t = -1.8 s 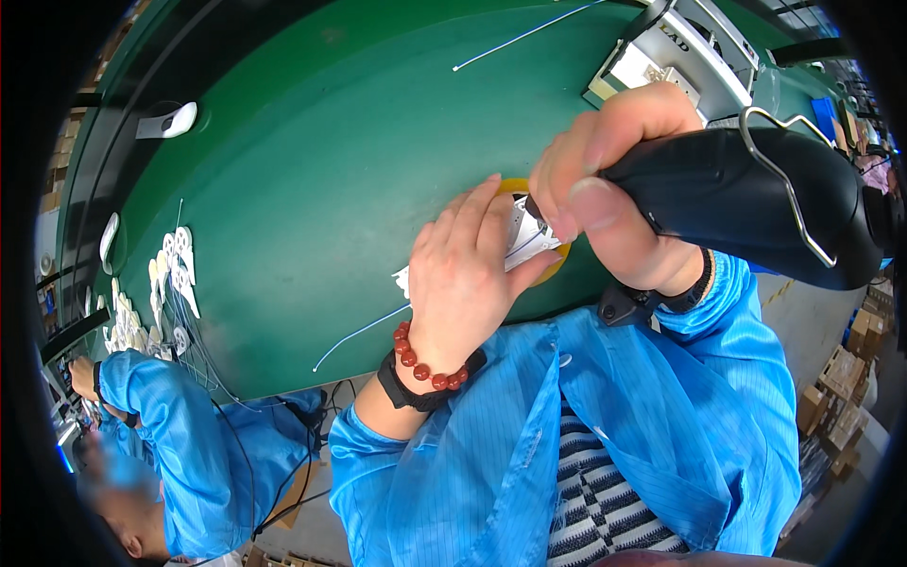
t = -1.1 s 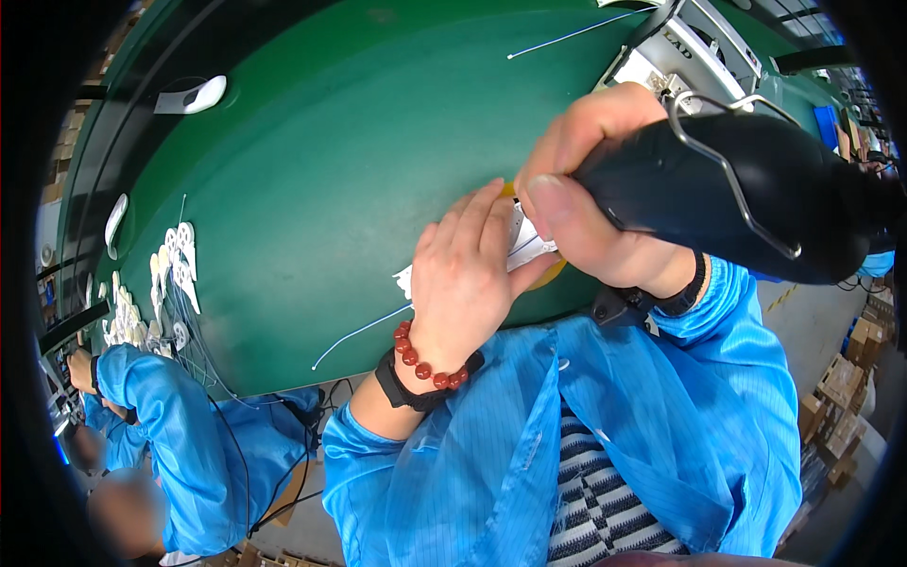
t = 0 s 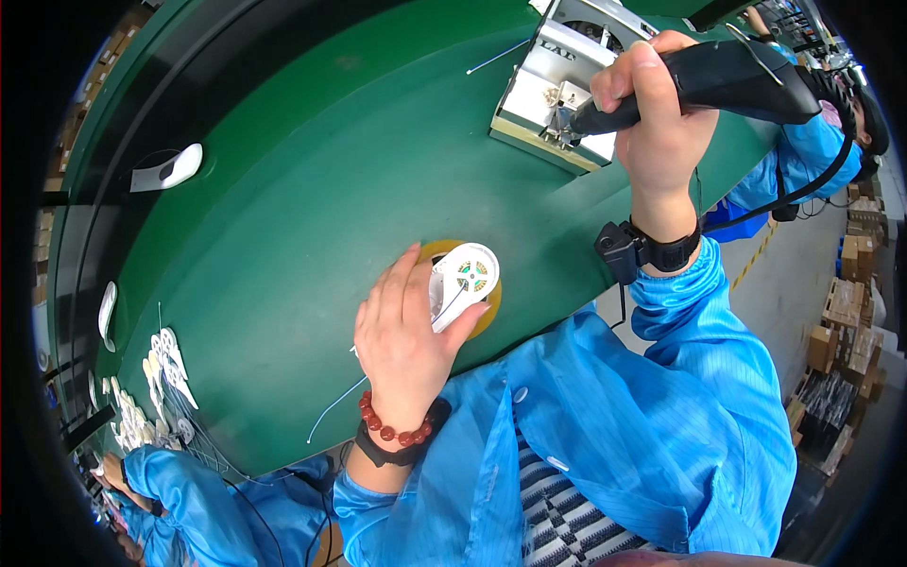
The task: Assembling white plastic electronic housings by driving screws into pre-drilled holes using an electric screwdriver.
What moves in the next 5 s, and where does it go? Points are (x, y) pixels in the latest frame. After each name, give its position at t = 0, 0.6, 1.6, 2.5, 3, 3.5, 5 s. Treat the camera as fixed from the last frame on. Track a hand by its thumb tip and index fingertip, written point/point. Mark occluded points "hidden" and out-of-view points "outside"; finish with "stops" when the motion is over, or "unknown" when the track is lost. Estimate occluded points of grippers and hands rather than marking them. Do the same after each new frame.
black electric screwdriver: (701, 85) (664, 124) (619, 288) (671, 65) (642, 53) (519, 238) (564, 302)
white plastic housing with wire: (439, 295) (432, 300) (426, 287) (435, 278) (431, 279) (410, 292) (399, 296)
left hand: (471, 304)/(428, 265) (476, 305)/(428, 264) (472, 291)/(429, 248) (469, 292)/(425, 250) (472, 290)/(425, 246) (468, 300)/(379, 225) (450, 292)/(422, 234)
right hand: (645, 56)/(648, 40) (628, 102)/(612, 84) (476, 326)/(496, 271) (625, 45)/(621, 40) (596, 46)/(599, 43) (478, 282)/(471, 205) (419, 347)/(417, 307)

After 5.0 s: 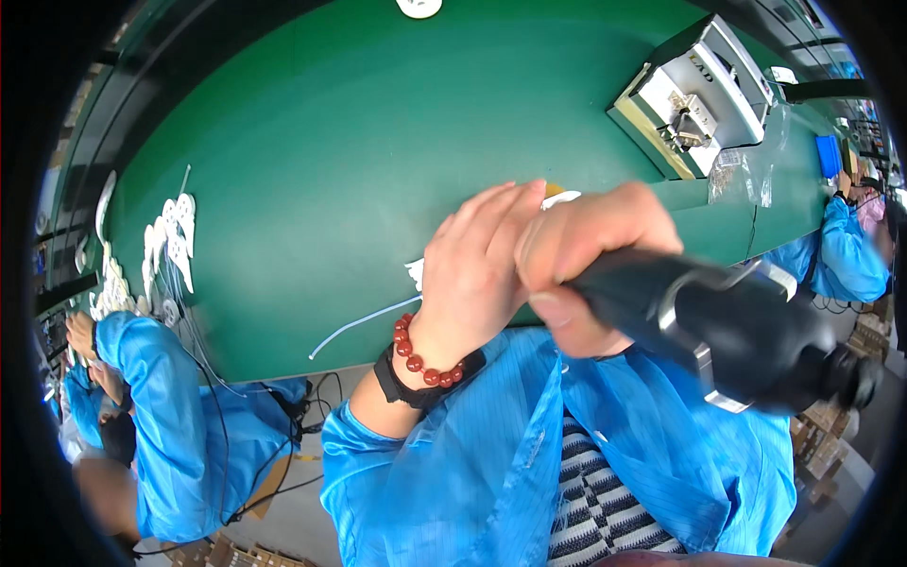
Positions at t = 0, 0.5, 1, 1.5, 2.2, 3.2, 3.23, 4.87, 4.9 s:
black electric screwdriver: (701, 323) (772, 269) (669, 232) (651, 259) (694, 275) (798, 138) (797, 137) (783, 227) (782, 224)
white plastic housing with wire: (489, 241) (497, 180) outside outside stops
white plastic housing with wire: (418, 4) (418, 4) (418, 4) outside (427, 133) (474, 250) (473, 250) (505, 242) (504, 241)
left hand: (533, 255)/(535, 186) (479, 211)/(504, 148) outside outside (457, 157)/(501, 54) (536, 268)/(531, 195) (537, 268)/(531, 195) (556, 264)/(541, 199) (553, 264)/(538, 199)
right hand: (524, 311)/(551, 269) (674, 246)/(710, 206) (602, 192)/(632, 179) (592, 216)/(621, 202) (631, 221)/(656, 213) (757, 98)/(761, 94) (757, 98)/(760, 93) (753, 222)/(736, 163) (736, 213)/(721, 156)

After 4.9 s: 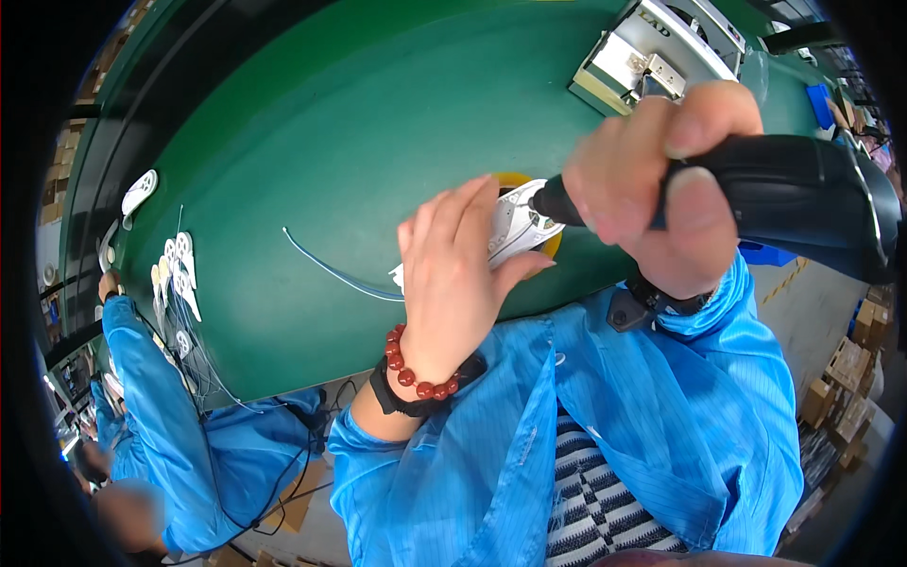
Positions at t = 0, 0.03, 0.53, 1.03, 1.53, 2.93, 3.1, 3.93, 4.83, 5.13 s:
black electric screwdriver: (744, 191) (743, 187) (698, 155) (703, 145) (837, 224) (824, 383) (724, 535) outside hidden hidden
white plastic housing with wire: (493, 237) (492, 236) (488, 241) (484, 251) (481, 264) (498, 301) (502, 304) (489, 321) (467, 363) (445, 330)
left hand: (529, 256)/(501, 194) (527, 257)/(498, 194) (524, 258)/(496, 198) (525, 265)/(497, 208) (502, 296)/(488, 227) (513, 320)/(490, 260) (518, 323)/(497, 262) (508, 336)/(491, 273) (486, 383)/(446, 330) (474, 353)/(432, 294)
right hand: (700, 191)/(670, 120) (676, 183)/(650, 116) (575, 160)/(578, 110) (491, 172)/(513, 145) (820, 165)/(800, 164) (825, 338)/(833, 308) (699, 532)/(738, 469) (556, 507)/(622, 470) unknown

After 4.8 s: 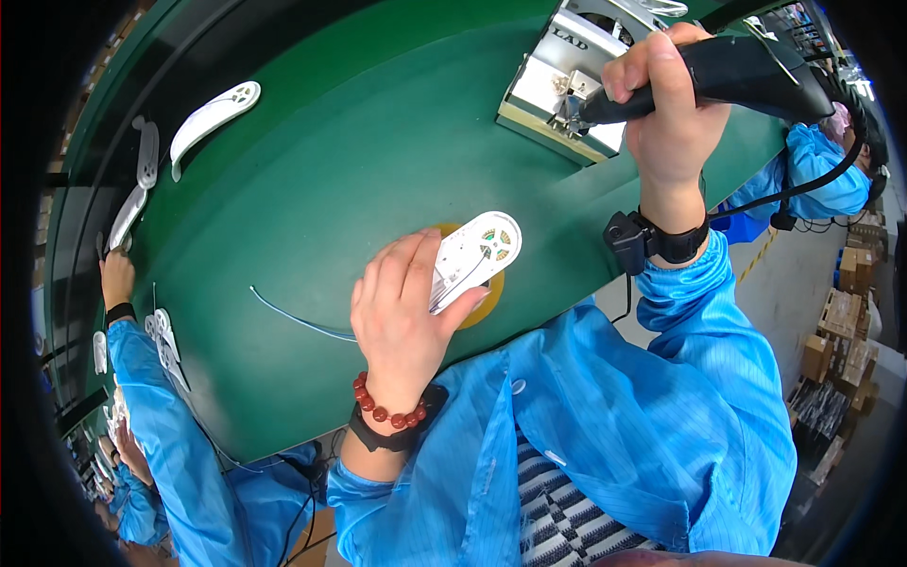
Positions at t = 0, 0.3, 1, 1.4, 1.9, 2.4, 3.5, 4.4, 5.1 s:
black electric screwdriver: (709, 78) (646, 55) (644, 98) (632, 56) (594, 68) (537, 170) (508, 169) (530, 172) (519, 168)
white plastic housing with wire: (453, 269) (426, 254) (433, 251) (438, 240) (441, 239) (420, 253) (418, 245) stops
left hand: (471, 293)/(434, 239) (454, 279)/(417, 228) (458, 274)/(419, 224) (460, 268)/(425, 219) (459, 265)/(427, 218) (450, 265)/(417, 223) (455, 255)/(420, 215) stops
right hand: (665, 53)/(662, 45) (603, 37)/(604, 31) (572, 75)/(579, 58) (583, 43)/(585, 45) (546, 64)/(548, 65) (513, 173)/(493, 135) (462, 205)/(457, 164) (489, 199)/(481, 154) (459, 207)/(457, 166)

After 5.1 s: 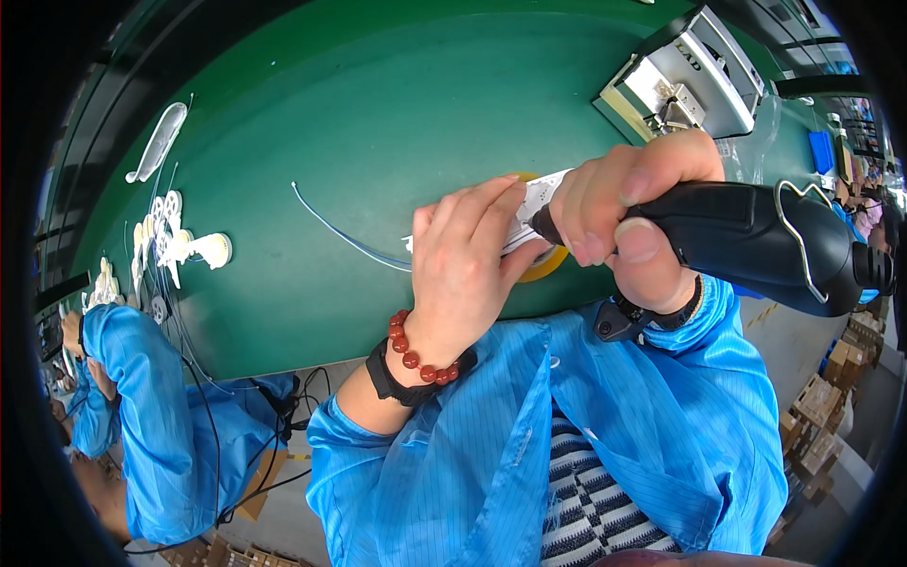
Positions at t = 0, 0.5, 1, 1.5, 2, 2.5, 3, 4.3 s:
black electric screwdriver: (723, 234) (718, 227) (723, 314) (725, 203) (681, 250) (713, 251) (727, 215) (795, 113)
white plastic housing with wire: (507, 221) (509, 219) (523, 210) outside outside stops
white plastic housing with wire: outside outside outside outside outside outside hidden (607, 205)
left hand: (528, 246)/(520, 190) (528, 246)/(520, 191) (529, 249)/(527, 188) (418, 47)/outside outside outside unknown
right hand: (619, 239)/(632, 172) (599, 228)/(623, 173) (542, 268)/(572, 227) (648, 175)/(678, 155) (641, 213)/(665, 195) (652, 206)/(680, 191) (660, 184)/(688, 172) (754, 68)/(756, 73)

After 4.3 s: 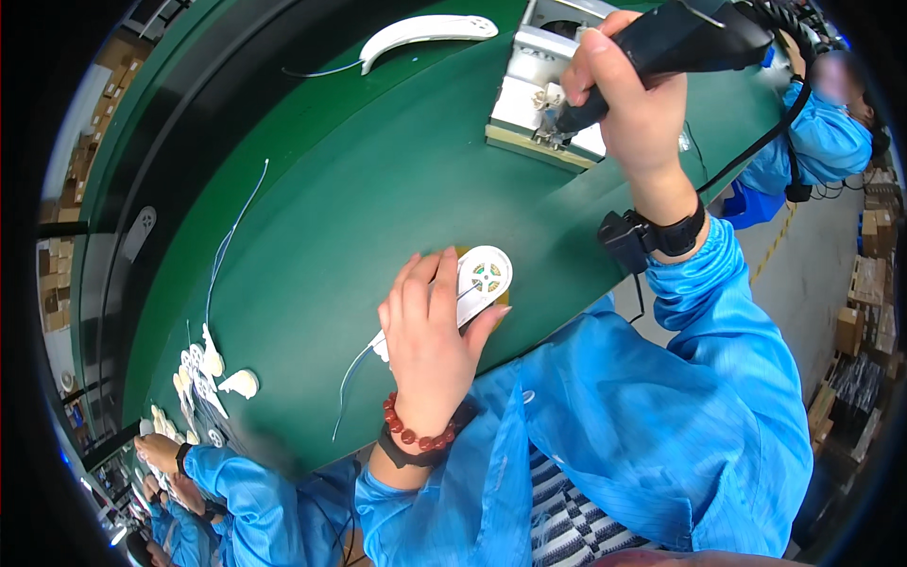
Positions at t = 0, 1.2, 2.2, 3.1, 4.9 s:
black electric screwdriver: (663, 54) (538, 219) (561, 200) (675, 62) (593, 318)
white plastic housing with wire: (451, 298) (424, 320) (429, 318) (455, 300) (434, 316)
right hand: (591, 37)/(599, 37) (460, 253)/(444, 209) (440, 248)/(437, 219) (608, 39)/(617, 44) (532, 359)/(531, 285)

